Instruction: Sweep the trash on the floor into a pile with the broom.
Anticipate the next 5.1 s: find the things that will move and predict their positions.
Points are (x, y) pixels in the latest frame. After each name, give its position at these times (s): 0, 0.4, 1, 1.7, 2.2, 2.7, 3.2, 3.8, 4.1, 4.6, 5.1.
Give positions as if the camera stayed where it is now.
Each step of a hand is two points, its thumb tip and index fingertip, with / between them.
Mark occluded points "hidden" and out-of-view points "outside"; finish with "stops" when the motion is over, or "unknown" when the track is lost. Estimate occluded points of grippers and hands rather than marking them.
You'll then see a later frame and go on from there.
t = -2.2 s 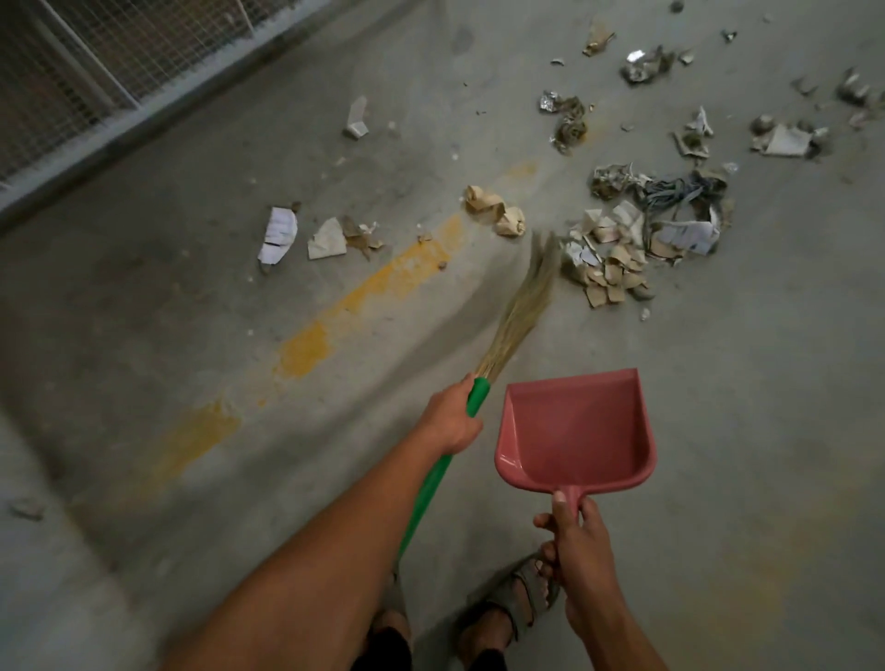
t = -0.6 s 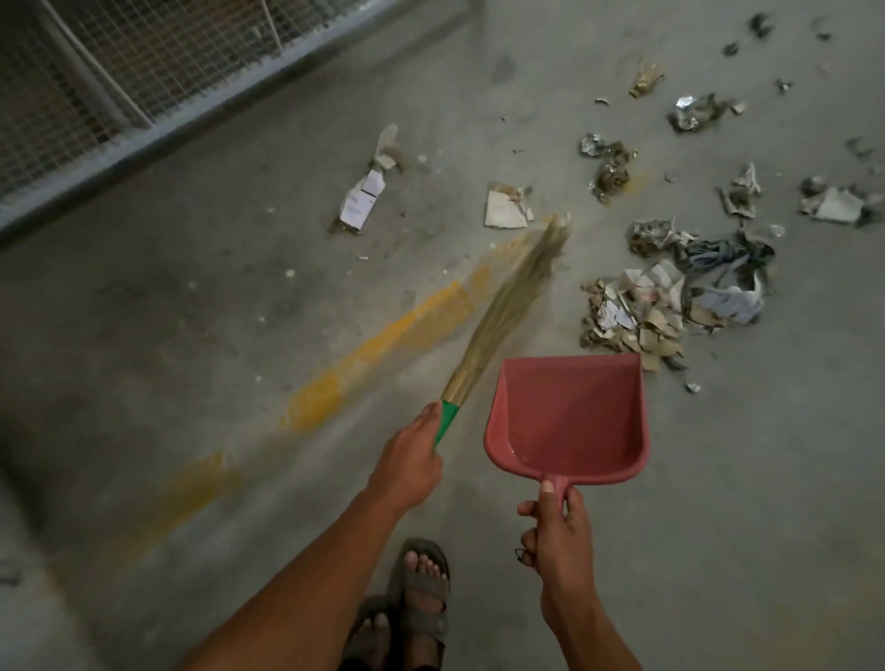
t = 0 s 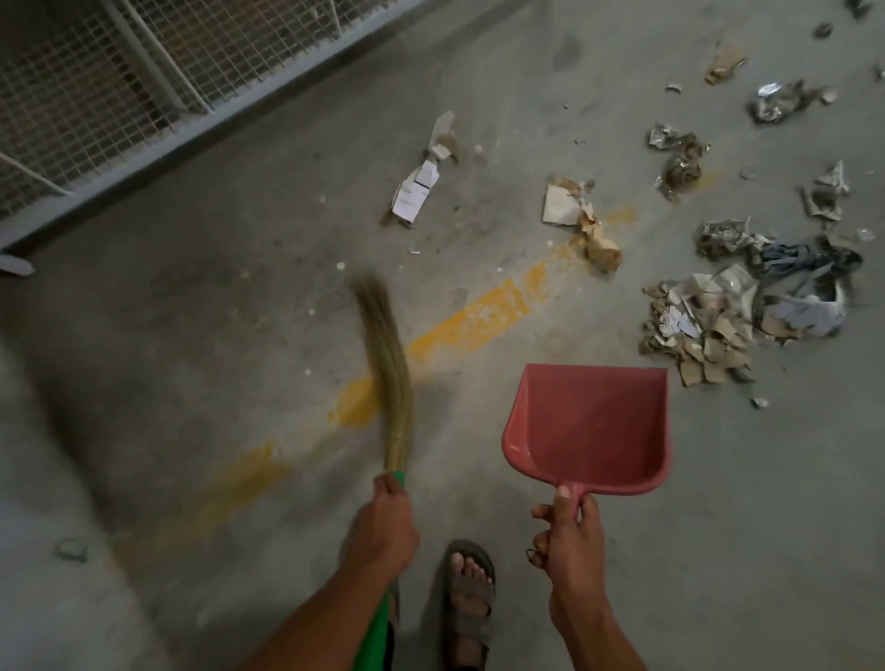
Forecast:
grass broom with green handle: (396, 473) (499, 429) (347, 360) (399, 344) (381, 308) (340, 224) (541, 248) (471, 204) (499, 266) (595, 300) (523, 208)
pink plastic dustpan: (590, 430) (617, 457) (551, 401) (520, 392) (542, 358) (538, 264) (650, 256) (711, 261) (745, 337) (727, 355) (699, 296)
white printed paper label: (413, 192) (413, 192) (413, 192) (432, 181) (569, 127) (569, 127) (672, 156) (700, 209) stops
crumpled tan paper: (599, 246) (599, 246) (599, 246) (599, 246) (599, 246) (599, 246) (640, 222) (681, 228) (710, 233) (757, 259) (725, 340)
pale paper strip: (442, 136) (442, 136) (442, 136) (442, 136) (442, 136) (442, 136) (631, 206) (571, 77) (508, 135) (700, 224) (695, 219)
left hand: (402, 522)/(387, 484) (492, 474)/(487, 429) (360, 406)/(329, 365) (388, 388)/(390, 347) (368, 364)/(362, 317) (354, 259)/(343, 249) (506, 279)/(522, 249) (455, 254)/(449, 211) (480, 306)/(481, 271) (547, 337)/(571, 298) (492, 257)/(494, 220)
right hand: (565, 486)/(553, 490) (580, 516)/(571, 521) (523, 467)/(515, 469) (492, 454)/(486, 457) (505, 420)/(499, 419) (509, 322)/(500, 322) (622, 289)/(596, 304) (674, 298)/(655, 296) (687, 357)/(670, 351) (670, 378)/(647, 372) (644, 325)/(623, 324)

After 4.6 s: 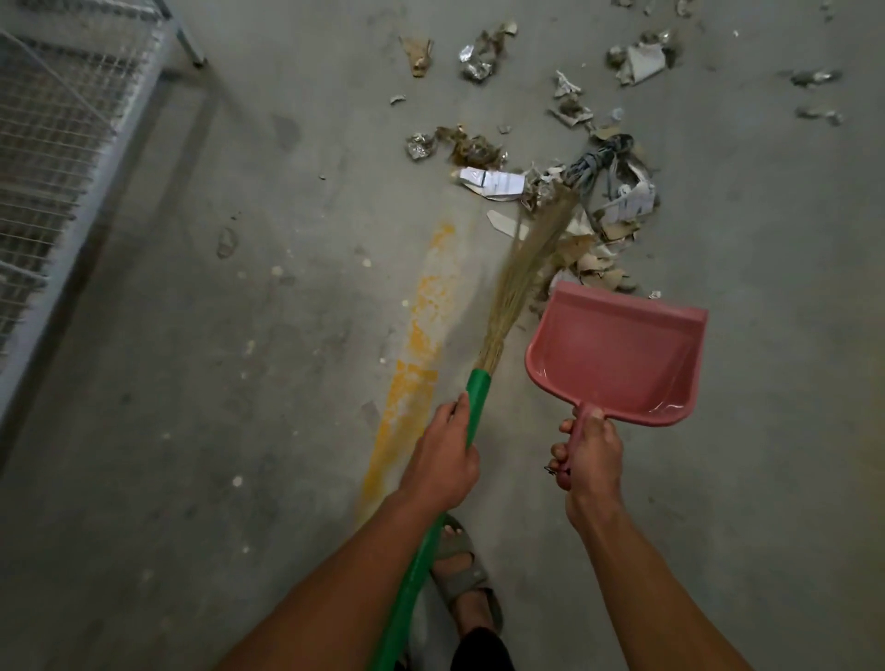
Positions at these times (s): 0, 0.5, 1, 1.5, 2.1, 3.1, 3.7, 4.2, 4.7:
grass broom with green handle: (480, 376) (352, 355) (195, 339) (381, 292) (403, 363) (501, 470) (543, 428) (314, 260) (355, 227)
pink plastic dustpan: (618, 356) (559, 330) (475, 332) (513, 326) (660, 376) (794, 436) (735, 418) (534, 262) (527, 197)
crumpled brown tape wad: (473, 149) (473, 149) (473, 149) (457, 147) (491, 147) stops
left hand: (469, 447)/(460, 390) (361, 427)/(335, 383) (221, 375)/(214, 372) (361, 337)/(361, 311) (401, 430)/(383, 393) (517, 542)/(489, 499) (537, 509)/(515, 452) (332, 336)/(322, 312) (367, 275)/(354, 259)
right hand: (593, 409)/(572, 417) (538, 390)/(520, 397) (470, 388)/(453, 395) (507, 381)/(485, 385) (624, 440)/(600, 442) (750, 496)/(719, 502) (697, 481)/(665, 485) (514, 329)/(486, 343) (512, 246)/(492, 259)

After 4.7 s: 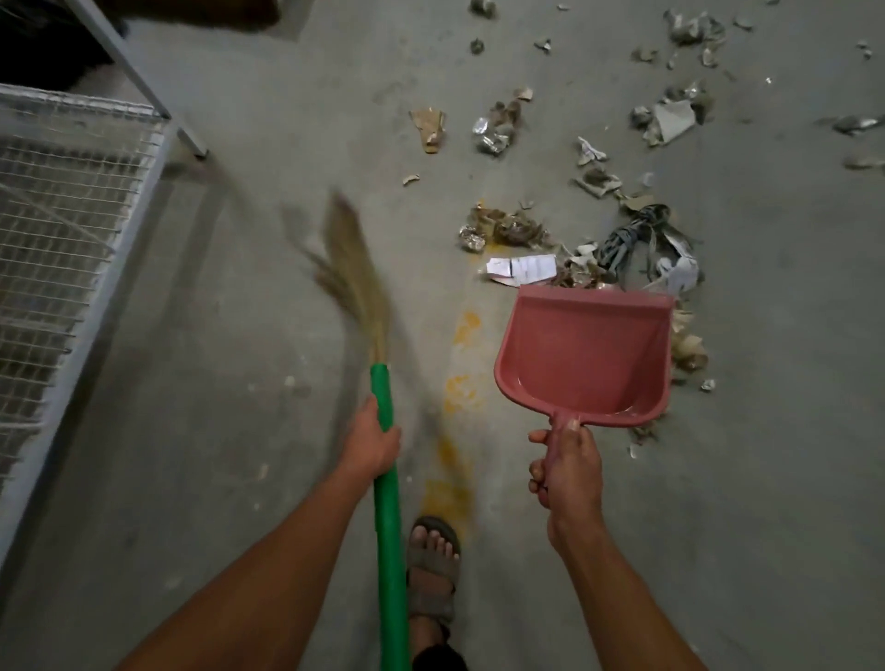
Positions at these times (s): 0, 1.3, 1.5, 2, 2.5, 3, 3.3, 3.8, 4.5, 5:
grass broom with green handle: (379, 371) (313, 199) (366, 206) (452, 182) (390, 142) (480, 192) (458, 132) (351, 50) (492, 107) (477, 43)
pink plastic dustpan: (586, 357) (525, 174) (513, 181) (537, 176) (546, 111) (614, 133) (625, 118) (543, 48) (593, 108) (589, 57)
crumpled silver wrapper: (496, 127) (496, 127) (496, 127) (638, 142) (685, 167) stops
brown cardboard scrap: (429, 129) (429, 129) (429, 129) (593, 139) (577, 43) hidden hidden hidden hidden hidden
left hand: (396, 432)/(379, 405) (333, 240)/(320, 237) (368, 248)/(354, 231) (410, 230)/(423, 198) (366, 191)/(366, 162) (431, 217)/(454, 197) (408, 171)/(426, 140) (355, 90)/(341, 80) (447, 127)/(471, 109) (423, 70)/(448, 45)
right hand: (574, 421)/(548, 429) (508, 229)/(488, 235) (494, 230)/(474, 233) (513, 223)/(495, 225) (522, 160)/(497, 169) (584, 179)/(563, 187) (590, 163)/(568, 172) (533, 94)/(511, 109) (573, 144)/(551, 152) (561, 97)/(536, 107)

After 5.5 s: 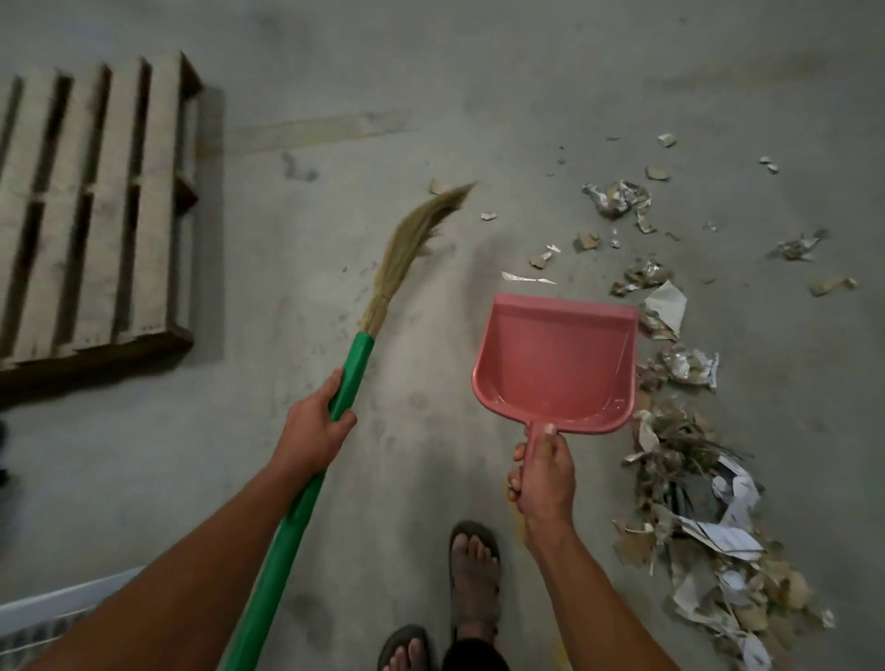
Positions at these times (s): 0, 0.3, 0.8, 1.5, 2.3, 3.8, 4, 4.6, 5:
grass broom with green handle: (364, 340) (319, 313) (417, 306) (317, 219) (423, 177) (553, 312) (511, 280) (500, 360) (536, 347)
pink plastic dustpan: (557, 364) (530, 316) (548, 294) (502, 226) (550, 231) (772, 440) (745, 407) (696, 397) (729, 387)
left hand: (350, 413)/(336, 366) (334, 356)/(318, 343) (389, 354)/(393, 317) (330, 250)/(317, 248) (393, 217)/(400, 186) (488, 336)/(525, 306) (458, 319)/(483, 282) (457, 389)/(477, 361) (480, 377)/(506, 346)
right hand: (549, 426)/(524, 441) (527, 370)/(505, 386) (546, 340)/(527, 353) (497, 269)/(478, 281) (528, 270)/(507, 278) (715, 471)/(678, 468) (693, 442)/(662, 441) (651, 436)/(625, 437) (683, 429)/(651, 429)

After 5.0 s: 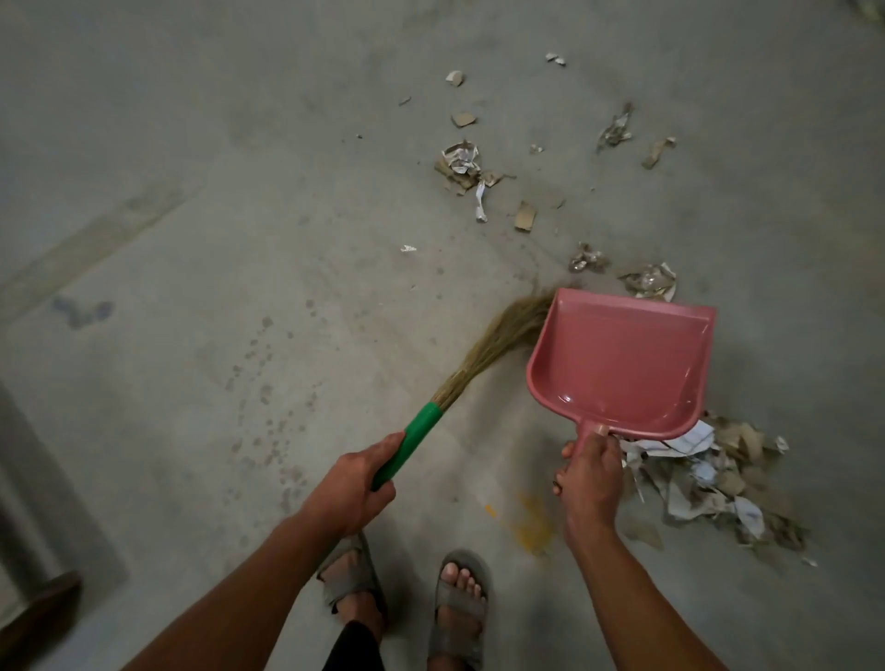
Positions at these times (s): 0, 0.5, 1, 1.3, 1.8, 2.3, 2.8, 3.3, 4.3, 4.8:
grass broom with green handle: (431, 411) (316, 252) (225, 157) (313, 160) (419, 205) (495, 285) (477, 223) (427, 99) (415, 52) (489, 49)
pink plastic dustpan: (622, 365) (514, 249) (458, 182) (495, 160) (626, 207) (689, 298) (662, 254) (631, 136) (582, 106) (620, 145)
crumpled foil and paper scrap: (462, 163) (462, 163) (462, 163) (462, 163) (525, 206) hidden hidden hidden hidden hidden
left hand: (392, 481)/(402, 428) (306, 323)/(291, 277) (242, 208)/(228, 197) (311, 198)/(301, 183) (378, 232)/(394, 208) (433, 316)/(461, 287) (417, 245)/(446, 216) (388, 146)/(397, 110) (370, 80)/(389, 51) (464, 70)/(472, 53)
right hand: (604, 429)/(577, 445) (500, 310)/(480, 330) (449, 232)/(433, 249) (490, 207)/(473, 223) (594, 248)/(570, 257) (635, 333)/(611, 335) (620, 293)/(589, 303) (599, 186)/(576, 193) (553, 141)/(533, 143) (585, 177)/(565, 180)

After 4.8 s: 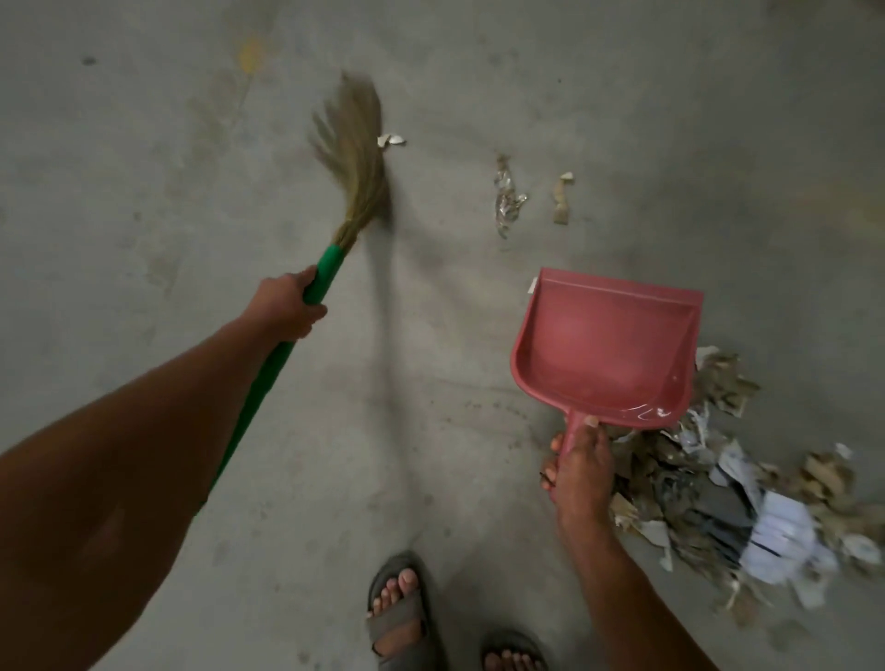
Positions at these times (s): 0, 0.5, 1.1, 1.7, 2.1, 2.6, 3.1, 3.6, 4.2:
grass broom with green handle: (335, 255) (417, 330) (580, 332) (538, 373) (527, 455) (687, 560) (636, 657) outside outside
pink plastic dustpan: (607, 349) (700, 409) (763, 476) (819, 495) (833, 539) outside outside outside outside
white printed paper label: (779, 538) (779, 538) (779, 538) (779, 538) (779, 538) (779, 538) (779, 538) (779, 538) outside
left hand: (322, 306)/(314, 267) (351, 391)/(381, 339) (536, 362)/(557, 329) (484, 447)/(502, 389) (500, 516)/(500, 463) (641, 631)/(656, 571) outside outside outside
right hand: (592, 417)/(565, 426) (671, 481)/(637, 488) (733, 547)/(700, 541) (805, 572)/(760, 561) (823, 620)/(781, 617) outside outside outside outside

